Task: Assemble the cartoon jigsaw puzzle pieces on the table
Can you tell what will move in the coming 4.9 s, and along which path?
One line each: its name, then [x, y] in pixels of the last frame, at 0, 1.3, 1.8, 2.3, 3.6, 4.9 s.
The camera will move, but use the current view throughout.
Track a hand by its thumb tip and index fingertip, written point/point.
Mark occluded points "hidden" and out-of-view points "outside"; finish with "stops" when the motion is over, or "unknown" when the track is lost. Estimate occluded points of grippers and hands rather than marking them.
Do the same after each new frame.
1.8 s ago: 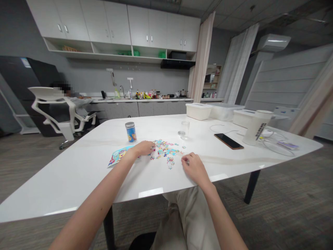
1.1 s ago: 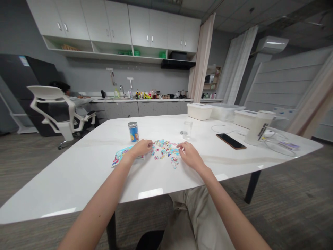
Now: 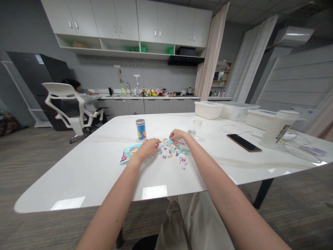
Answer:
small pink and white jigsaw piece: hidden [172, 138] [175, 143] [179, 151] [184, 164] [185, 169]
left hand: [157, 146]/[161, 144] [156, 147]/[160, 144] [172, 146]/[172, 148] [180, 155]/[178, 151] [183, 164]/[181, 164] [184, 173]/[186, 172]
right hand: [173, 141]/[170, 140] [172, 139]/[171, 140] [174, 145]/[175, 143] [179, 157]/[182, 153] [189, 169]/[185, 168] [189, 172]/[185, 172]

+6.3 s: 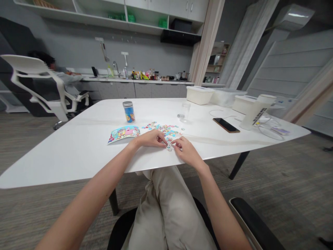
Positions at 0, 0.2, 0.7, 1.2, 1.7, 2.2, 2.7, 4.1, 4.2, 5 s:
left hand: [166, 147]/[168, 146] [166, 147]/[168, 147] [166, 147]/[169, 147] [163, 143]/[165, 144] [164, 146]/[166, 149] [168, 155]/[171, 155] [168, 155]/[171, 154] [169, 153]/[170, 147] stops
right hand: [174, 146]/[170, 145] [173, 146]/[170, 145] [174, 147]/[169, 146] [174, 147]/[172, 150] [177, 142]/[173, 140] [176, 146]/[167, 144] [176, 147]/[167, 146] [185, 140]/[181, 136] [182, 141]/[181, 138] [181, 141]/[184, 133]

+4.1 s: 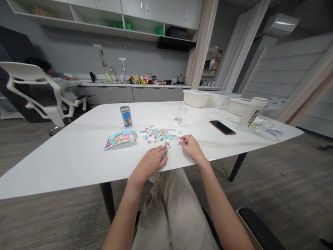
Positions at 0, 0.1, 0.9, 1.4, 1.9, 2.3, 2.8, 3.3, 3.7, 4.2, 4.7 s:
small multicolored jigsaw piece: [180, 143] [180, 142] [180, 140] [178, 142] [179, 141] [179, 141] [179, 141] [179, 142] [179, 142] [173, 145] [172, 146]
right hand: [183, 143]/[179, 140] [180, 144]/[178, 142] [179, 144]/[181, 137] [176, 146]/[176, 141] [179, 143]/[178, 138] [179, 144]/[178, 140] [179, 144]/[177, 144] [179, 144]/[177, 145] [178, 145]/[177, 145] [176, 146]/[172, 147] [175, 148]/[171, 145]

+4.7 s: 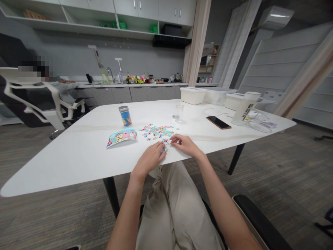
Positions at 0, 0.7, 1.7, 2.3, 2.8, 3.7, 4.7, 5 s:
right hand: [173, 144]/[169, 141] [172, 144]/[171, 144] [172, 145]/[171, 145] [171, 145]/[170, 146] [174, 145]/[170, 146] [175, 146]/[169, 148] [176, 144]/[168, 144] [176, 146]/[170, 148]

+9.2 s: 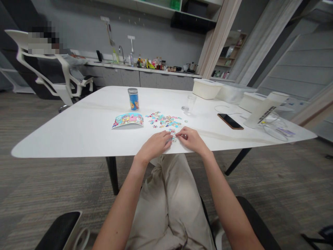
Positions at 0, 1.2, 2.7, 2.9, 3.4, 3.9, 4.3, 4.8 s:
small multicolored jigsaw piece: [175, 135] [178, 132] [183, 133] [182, 134] [181, 134] [180, 136] [177, 136] [177, 137]
right hand: [178, 136]/[175, 137] [181, 134]/[176, 133] [187, 135]/[181, 134] [186, 135]/[181, 134] [184, 136]/[179, 134] [180, 137]/[179, 136] [179, 138]/[177, 137] [178, 139]/[176, 138]

